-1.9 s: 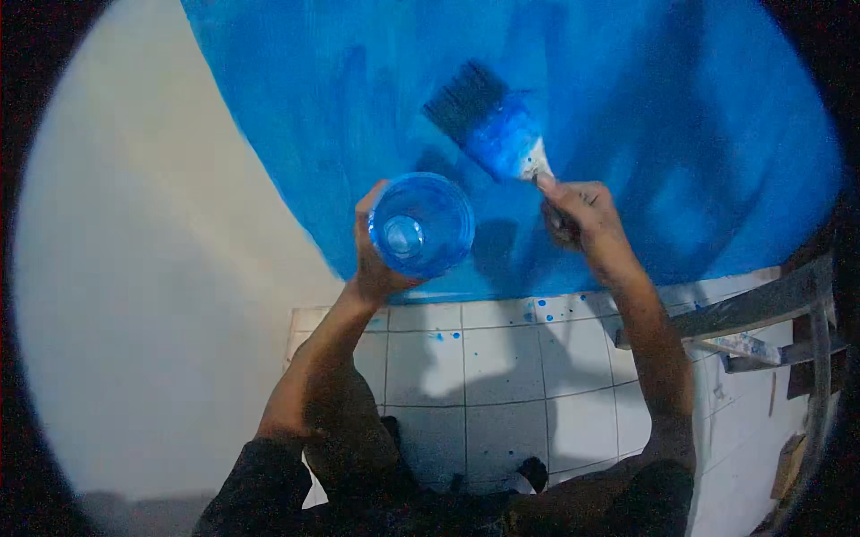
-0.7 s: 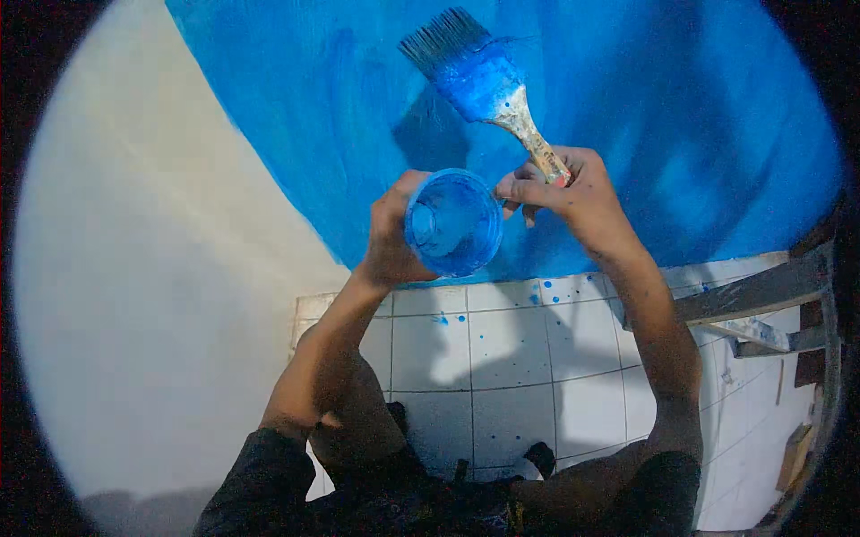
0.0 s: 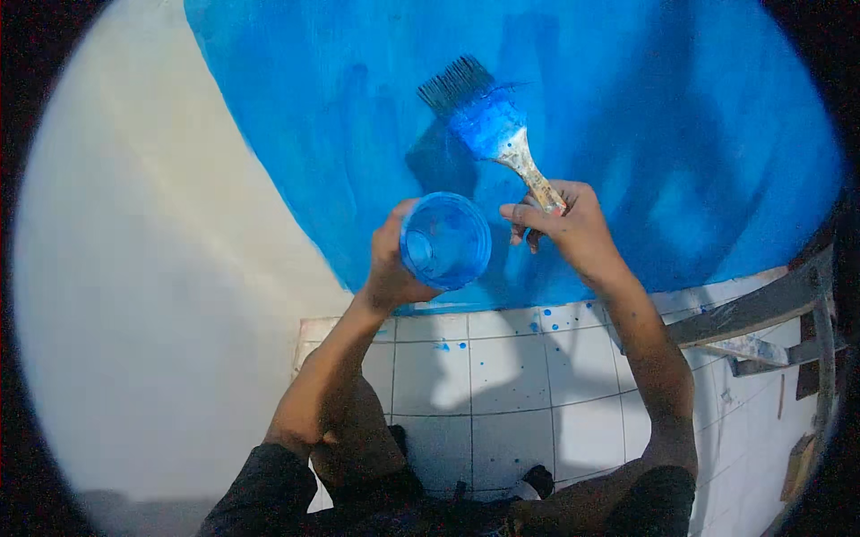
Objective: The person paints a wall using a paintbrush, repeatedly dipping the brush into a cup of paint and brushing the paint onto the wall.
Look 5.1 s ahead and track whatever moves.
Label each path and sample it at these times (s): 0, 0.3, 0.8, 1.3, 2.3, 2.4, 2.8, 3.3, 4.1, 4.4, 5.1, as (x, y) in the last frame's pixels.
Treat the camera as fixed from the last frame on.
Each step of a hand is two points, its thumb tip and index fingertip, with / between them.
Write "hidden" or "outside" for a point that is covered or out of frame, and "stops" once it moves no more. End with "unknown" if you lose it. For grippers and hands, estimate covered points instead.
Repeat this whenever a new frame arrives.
plastic cup of blue paint: (442, 242) (435, 234) (421, 217) (400, 209) (391, 201) (385, 201) (385, 203) (401, 204) (380, 195) (294, 196) (247, 220)
wide paintbrush: (500, 136) (493, 139) (474, 163) (482, 179) (484, 188) (480, 190) (481, 196) (510, 160) (532, 110) (487, 135) (422, 337)
left hand: (468, 271)/(437, 212) (457, 264)/(422, 203) (449, 254)/(416, 196) (429, 240)/(399, 189) (412, 231)/(384, 190) (412, 231)/(384, 189) (409, 234)/(382, 188) (421, 233)/(395, 186) (403, 222)/(373, 179) (320, 205)/(298, 182) (263, 217)/(252, 204)
right hand: (506, 213)/(517, 218) (502, 212)/(516, 221) (496, 215)/(512, 235) (510, 221)/(529, 233) (521, 223)/(546, 229) (523, 225)/(545, 226) (524, 233)/(537, 224) (547, 198)/(568, 206) (555, 157)/(564, 153) (505, 186)/(503, 189) (422, 354)/(416, 364)

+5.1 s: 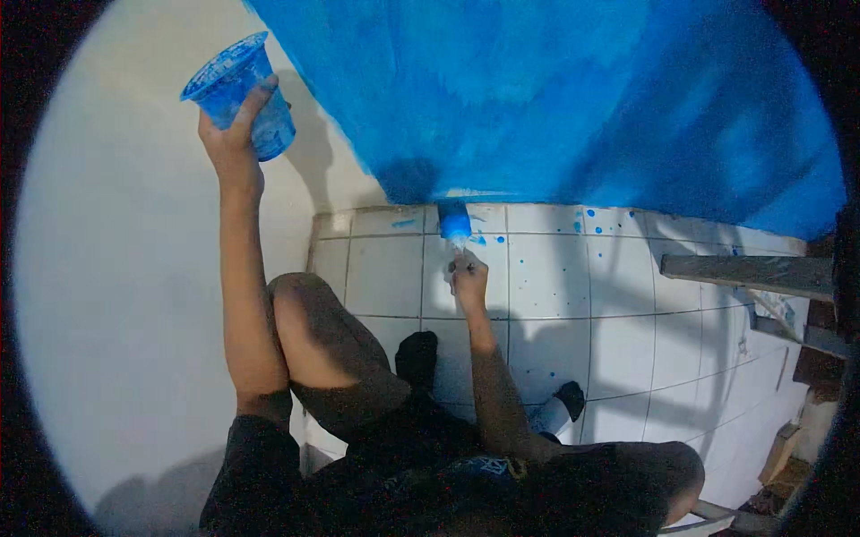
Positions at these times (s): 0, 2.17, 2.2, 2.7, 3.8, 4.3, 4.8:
plastic cup of blue paint: (243, 97) (250, 110) (253, 105) (270, 104) (269, 101) (309, 89) (321, 104)
wide paintbrush: (457, 231) (467, 214) (495, 217) (489, 211) (633, 235) (634, 240) (630, 203)
left hand: (267, 87)/(250, 77) (276, 99)/(258, 83) (281, 96)/(263, 81) (307, 93)/(291, 73) (302, 99)/(282, 76) (341, 101)/(317, 68) (351, 118)/(329, 79)
right hand: (456, 251)/(449, 263) (457, 241)/(452, 239) (480, 244)/(475, 240) (498, 237)/(491, 238) (615, 246)/(607, 240) (614, 252)/(603, 249) (617, 228)/(613, 220)

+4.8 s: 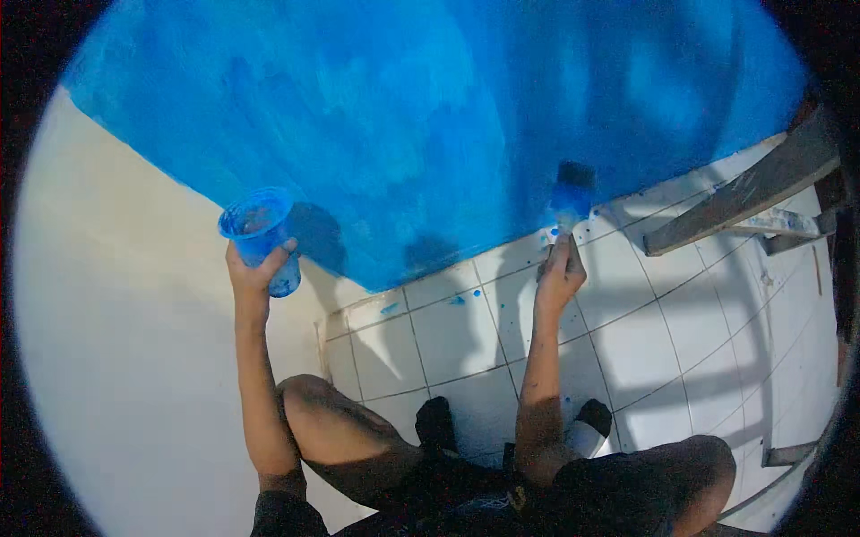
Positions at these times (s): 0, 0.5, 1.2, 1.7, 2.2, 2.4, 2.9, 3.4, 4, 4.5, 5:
wide paintbrush: (570, 207) (530, 192) (567, 236) (542, 138) (521, 127) (569, 174) (484, 218) (555, 160) (533, 158) (527, 152) (524, 153)
left hand: (285, 242)/(265, 215) (288, 242)/(269, 216) (281, 250)/(261, 219) (283, 254)/(260, 220) stops
right hand: (564, 237)/(563, 230) (524, 226)/(518, 225) (537, 199)/(521, 225) (504, 89)/(489, 134) (504, 84)/(480, 120) (536, 115)/(511, 150) (476, 237)/(476, 245) (504, 137)/(503, 134) (477, 115)/(476, 123) (472, 118)/(471, 128) (473, 106)/(469, 119)

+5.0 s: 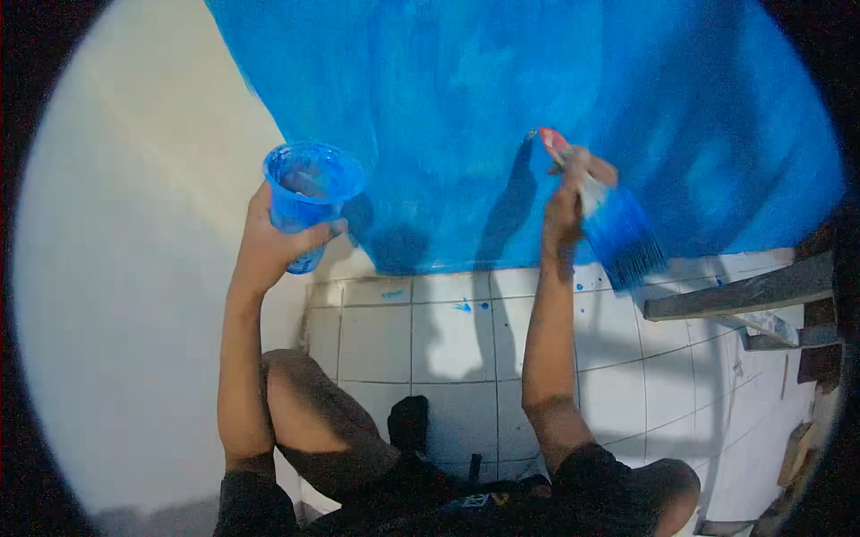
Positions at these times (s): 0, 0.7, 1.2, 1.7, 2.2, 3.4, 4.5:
plastic cup of blue paint: (312, 199) (309, 205) (313, 204) (314, 205) (305, 207) (328, 205) (346, 237)
wide paintbrush: (602, 208) (595, 203) (592, 194) (531, 222) (506, 222) (542, 239) (536, 270)
left hand: (339, 228)/(314, 180) (337, 234)/(312, 183) (341, 233)/(316, 182) (341, 236)/(315, 185) (331, 238)/(307, 189) (351, 250)/(329, 183) (375, 231)/(329, 167)
right hand: (576, 149)/(563, 156) (574, 154)/(559, 145) (575, 153)/(562, 150) (529, 183)/(531, 174) (511, 186)/(514, 191) (508, 243)/(510, 259) (504, 274)/(513, 279)

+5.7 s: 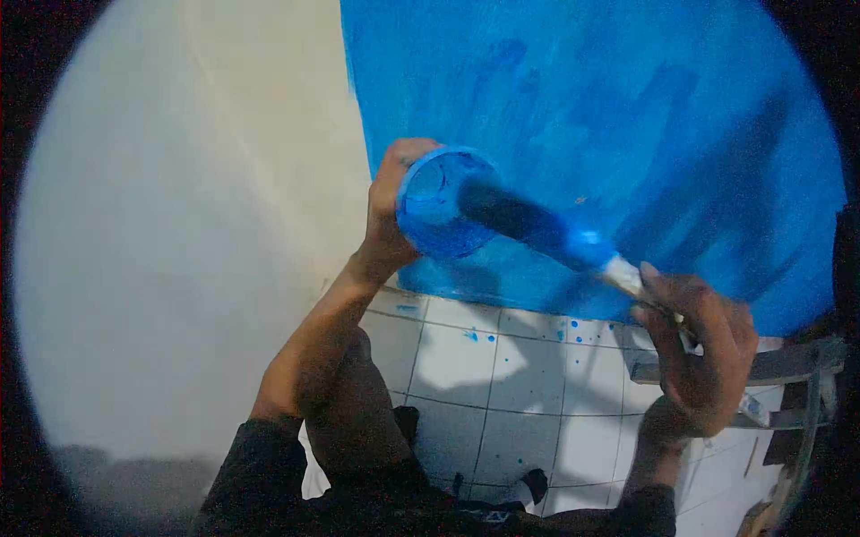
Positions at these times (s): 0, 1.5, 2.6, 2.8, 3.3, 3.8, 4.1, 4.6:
plastic cup of blue paint: (447, 201) (534, 240) (534, 252) (515, 215) (441, 162) (451, 166) stops
wide paintbrush: (580, 244) (562, 244) (574, 259) (624, 252) (560, 310) (574, 256) (649, 190) (615, 199)
left hand: (466, 205)/(446, 161) (542, 230)/(535, 187) (538, 242)/(545, 204) (524, 226)/(516, 181) (455, 187)/(428, 139) unknown
right hand: (637, 306)/(652, 283) (589, 279)/(595, 275) (595, 286)/(600, 276) (685, 272)/(701, 277) (559, 349)/(555, 341) (581, 304)/(594, 250) (627, 263)/(648, 209) (606, 270)/(616, 228)

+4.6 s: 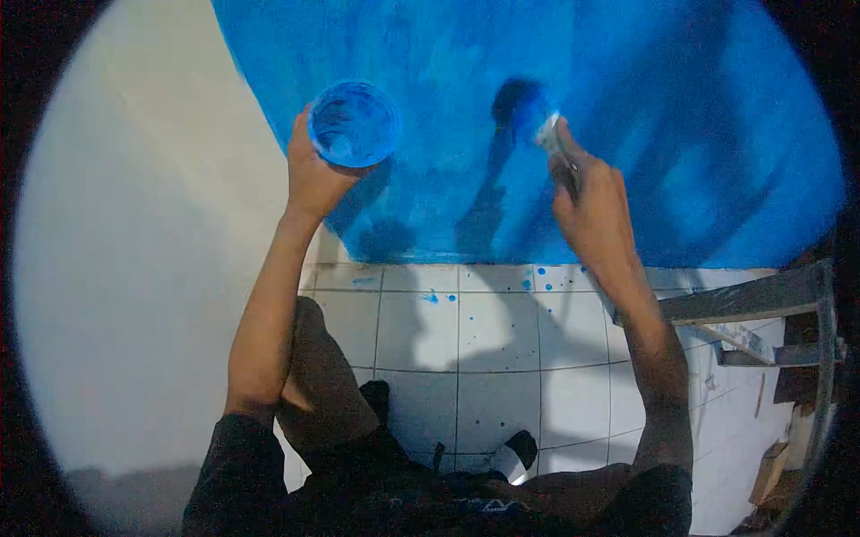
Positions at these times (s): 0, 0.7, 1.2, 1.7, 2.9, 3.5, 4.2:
plastic cup of blue paint: (355, 126) (356, 128) (347, 127) (338, 132) (345, 137) (334, 142) (344, 168)
wide paintbrush: (540, 124) (515, 161) (525, 140) (511, 167) (578, 75) (474, 264) (554, 158)
left hand: (376, 157)/(340, 110) (381, 160)/(335, 106) (373, 161)/(333, 108) (363, 163)/(327, 110) (371, 171)/(341, 120) (363, 179)/(332, 128) (369, 157)/(321, 115)
right hand: (545, 202)/(550, 156) (528, 219)/(530, 168) (537, 207)/(537, 154) (536, 222)/(530, 182) (578, 161)/(569, 113) (495, 278)/(494, 265) (538, 215)/(550, 194)

